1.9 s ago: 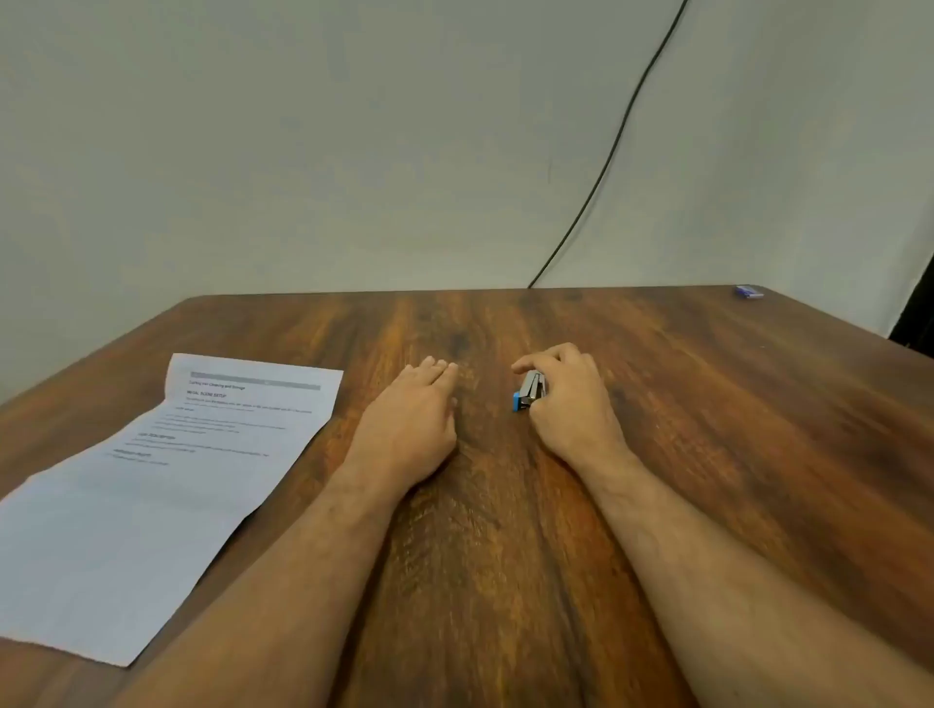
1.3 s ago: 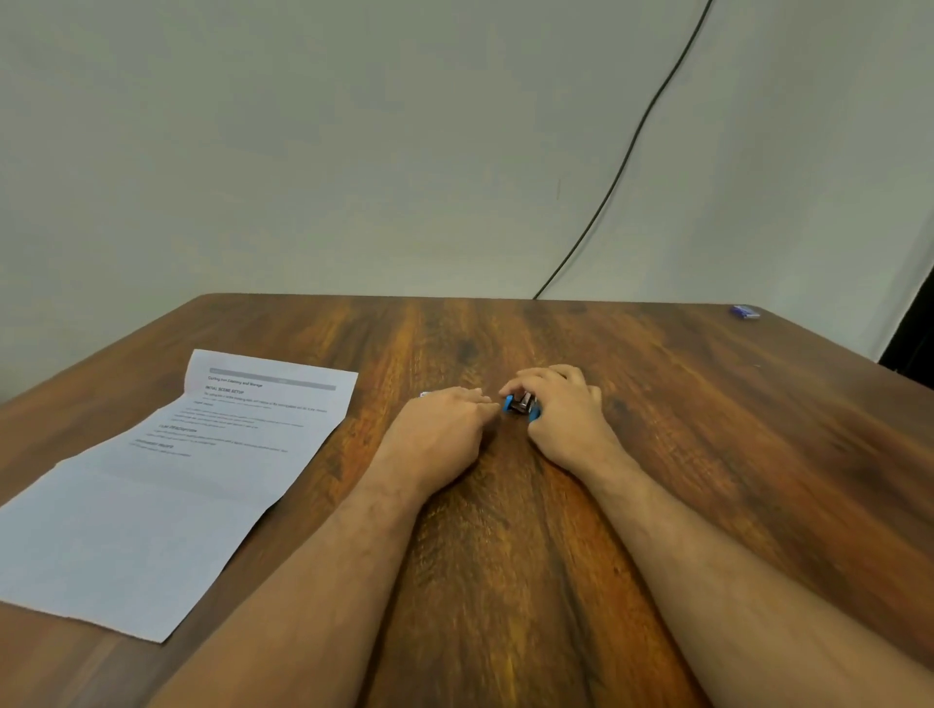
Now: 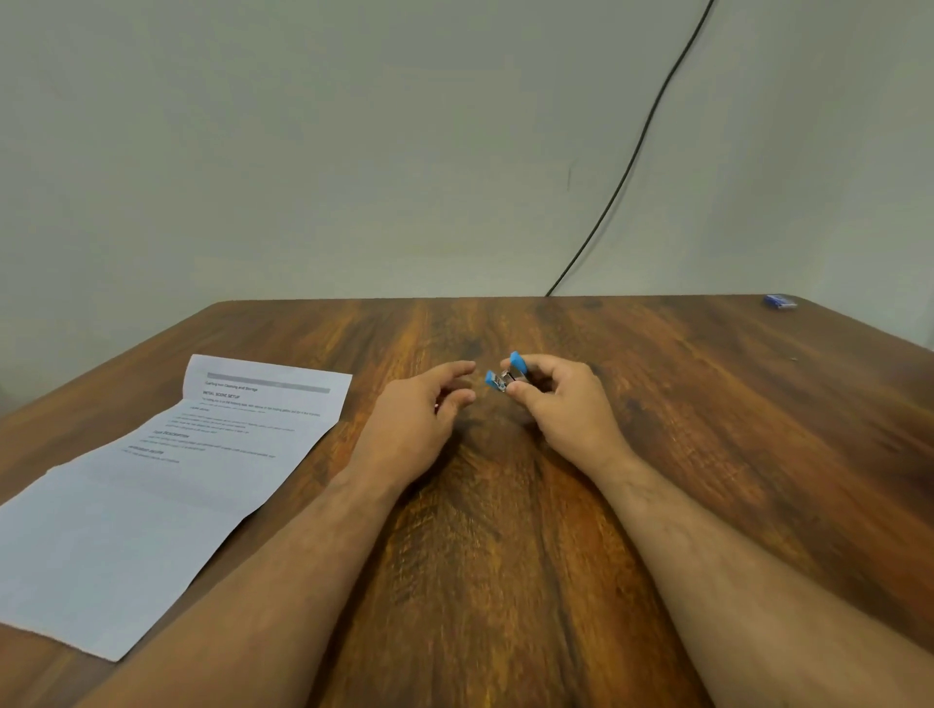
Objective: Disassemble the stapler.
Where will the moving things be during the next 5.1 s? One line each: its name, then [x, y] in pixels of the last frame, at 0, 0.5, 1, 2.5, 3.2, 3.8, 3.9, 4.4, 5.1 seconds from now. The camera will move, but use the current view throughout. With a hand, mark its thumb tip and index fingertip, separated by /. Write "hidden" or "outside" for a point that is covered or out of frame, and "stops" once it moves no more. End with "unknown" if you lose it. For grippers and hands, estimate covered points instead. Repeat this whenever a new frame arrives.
blue and silver stapler: [508, 377] [511, 377] [535, 390] [535, 400] [519, 404] stops
left hand: [466, 389]/[470, 357] [483, 366]/[492, 354] [484, 384]/[502, 372] [482, 388]/[488, 386] [468, 382]/[477, 386] [465, 395]/[467, 396] [466, 400]/[471, 397] [474, 394]/[475, 383] [475, 399]/[478, 390]
right hand: [510, 381]/[502, 358] [510, 380]/[507, 353] [540, 356]/[534, 345] [558, 362]/[572, 329] [568, 383]/[553, 395] [571, 390]/[549, 382] [576, 390]/[553, 380] [563, 392]/[541, 380] [572, 400]/[552, 396]

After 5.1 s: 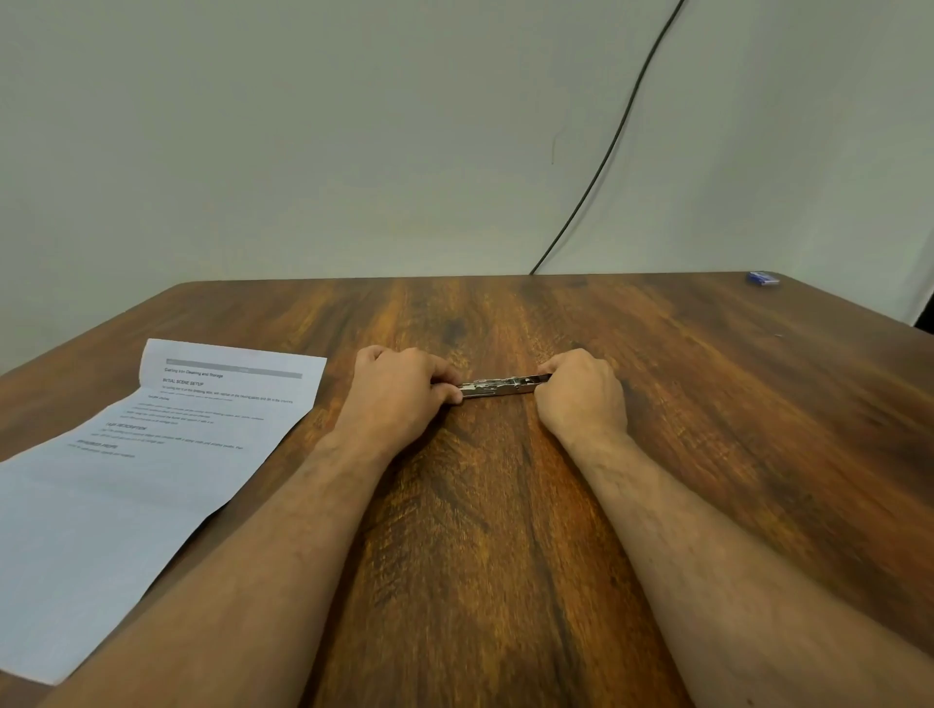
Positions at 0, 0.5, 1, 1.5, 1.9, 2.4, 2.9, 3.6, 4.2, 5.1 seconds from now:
blue and silver stapler: [504, 385] [486, 381] [472, 382] [492, 383] [501, 383] [502, 382] [502, 385] stops
left hand: [459, 380]/[462, 370] [463, 373]/[464, 362] [476, 385]/[479, 369] [479, 389]/[483, 375] [476, 388]/[480, 374] [469, 383]/[474, 368] [465, 386]/[471, 371] [464, 391]/[470, 376] stops
right hand: [560, 378]/[539, 375] [514, 367]/[500, 364] [479, 365]/[494, 377] [509, 376]/[489, 376] [524, 364]/[517, 376] [538, 376]/[493, 356] [516, 381]/[470, 364] [515, 384]/[485, 384] [533, 381]/[493, 380] [527, 373]/[510, 369]

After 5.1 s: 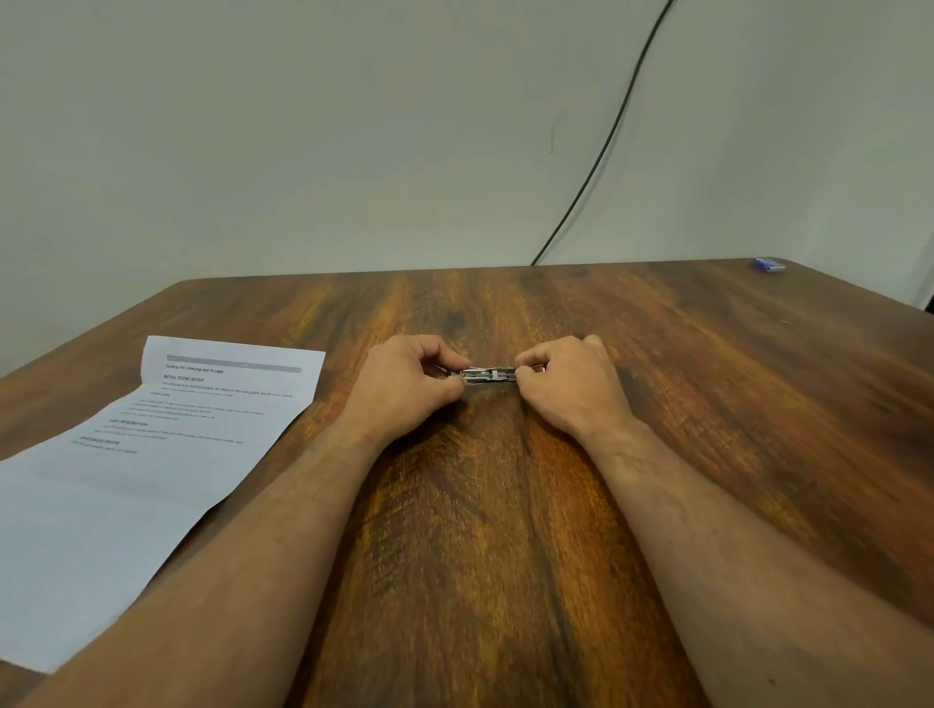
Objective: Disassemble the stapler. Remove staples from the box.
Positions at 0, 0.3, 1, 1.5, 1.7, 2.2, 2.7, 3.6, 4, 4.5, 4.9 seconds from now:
blue and silver stapler: [495, 375] [489, 365] [491, 360] [495, 367] [501, 371] [494, 383] [572, 366] stops
small blue staple box: hidden hidden hidden hidden hidden hidden hidden [424, 336] [433, 348] [436, 334] [442, 341]
left hand: [461, 382]/[467, 369] [457, 377]/[460, 319] [462, 361]/[470, 344] [469, 357]/[474, 354] [471, 356]/[476, 350] [428, 375]/[460, 352] [423, 372]/[419, 362] [419, 351]/[420, 303] [436, 370]/[426, 299] [406, 329]/[435, 314] [412, 350]/[443, 326]
right hand: [527, 363]/[510, 359] [506, 353]/[502, 351] [511, 349]/[502, 344] [512, 353]/[505, 347] [519, 350]/[511, 341] [508, 352]/[499, 330] [494, 357]/[495, 339] [458, 339]/[444, 313] [450, 341]/[449, 315] [458, 331]/[453, 323] [468, 336]/[452, 329]

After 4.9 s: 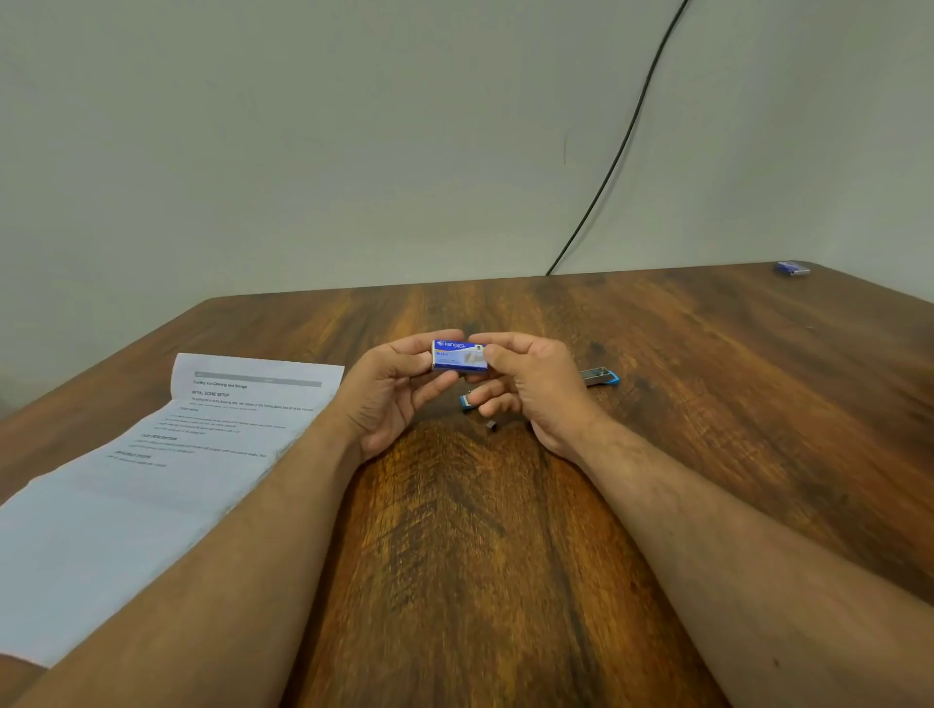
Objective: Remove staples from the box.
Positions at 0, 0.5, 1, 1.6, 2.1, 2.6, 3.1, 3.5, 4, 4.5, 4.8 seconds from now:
small blue staple box: [458, 355] [453, 357] [448, 357] [453, 350] [447, 351] [448, 336] [441, 338] [442, 340] [448, 346] stops
left hand: [428, 365]/[458, 341] [436, 356]/[453, 340] [426, 351]/[423, 339] [448, 343]/[428, 337] [426, 329]/[431, 330] [448, 350]/[436, 322] [442, 353]/[439, 329] [438, 351]/[441, 328] [444, 358]/[446, 334] stops
right hand: [484, 349]/[468, 343] [479, 341]/[468, 339] [477, 353]/[467, 343] [480, 353]/[474, 344] [471, 361]/[471, 354] [471, 358]/[475, 350] [476, 362]/[441, 345] [481, 366]/[445, 349] [468, 366]/[460, 369] [469, 361]/[459, 351] [473, 360]/[452, 351]

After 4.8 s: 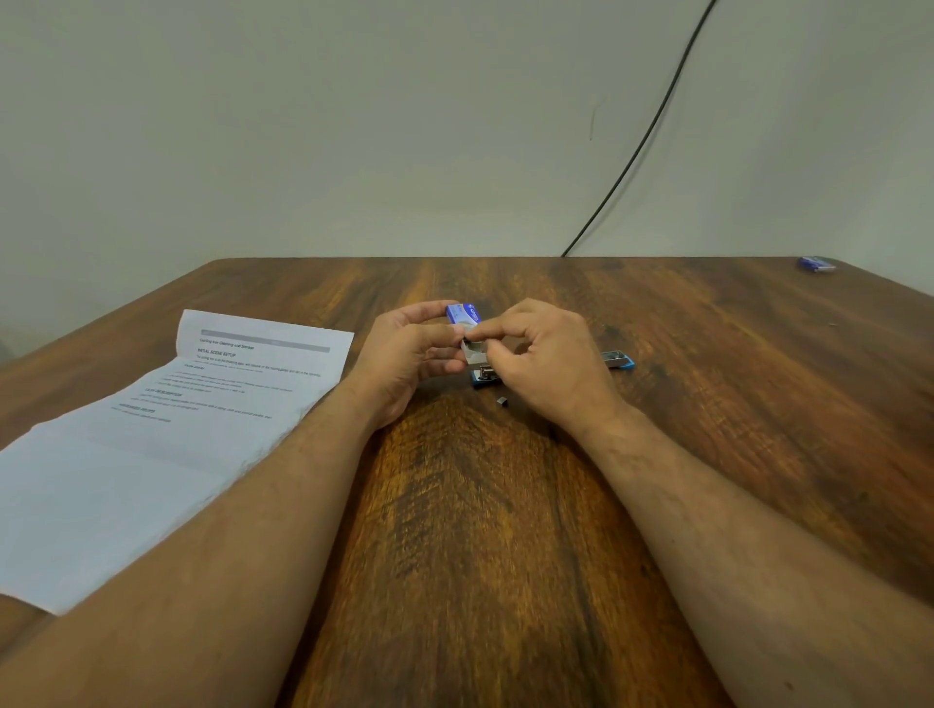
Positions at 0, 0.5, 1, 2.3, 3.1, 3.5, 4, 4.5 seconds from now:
small blue staple box: [464, 320] [466, 325] [466, 325] [456, 316] [477, 340] [477, 333] [462, 320] [465, 317]
short strip of staples: [501, 401] [501, 401] [501, 401] [498, 404] [483, 363] [476, 352] [468, 340] hidden
left hand: [460, 334]/[462, 309] [461, 337]/[461, 315] [463, 336]/[462, 314] [452, 323]/[453, 307] [471, 352]/[477, 328] [468, 347]/[478, 328] [453, 324]/[459, 309] [463, 337]/[464, 297]
right hand: [489, 335]/[468, 325] [485, 346]/[472, 343] [484, 346]/[474, 339] [494, 400]/[488, 402] [488, 355]/[485, 361] [484, 342]/[485, 353] [474, 346]/[492, 331] [473, 353]/[485, 361]

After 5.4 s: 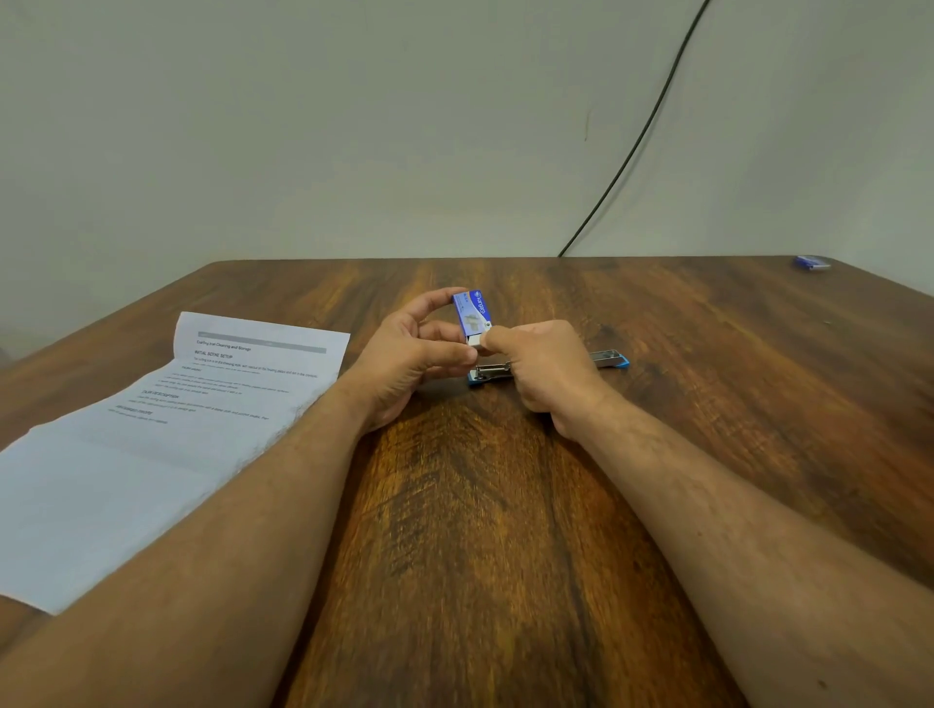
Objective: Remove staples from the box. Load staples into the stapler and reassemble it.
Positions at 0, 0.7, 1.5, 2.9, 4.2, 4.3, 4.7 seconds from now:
small blue staple box: [473, 317] [454, 306] [460, 352] [460, 352] [460, 352] [460, 352] hidden
short strip of staples: hidden hidden hidden hidden [496, 337] [502, 347] [514, 359]
left hand: [472, 360]/[468, 296] [454, 313]/[454, 304] [444, 313]/[453, 299] [464, 325]/[473, 330] [473, 346]/[486, 335] [486, 366]/[495, 346] [490, 369]/[497, 352]
right hand: [484, 336]/[486, 361] [521, 317]/[497, 335] [512, 339]/[495, 299] [483, 334]/[470, 312] [497, 333]/[495, 329] [506, 343]/[500, 337] [518, 357]/[512, 355]

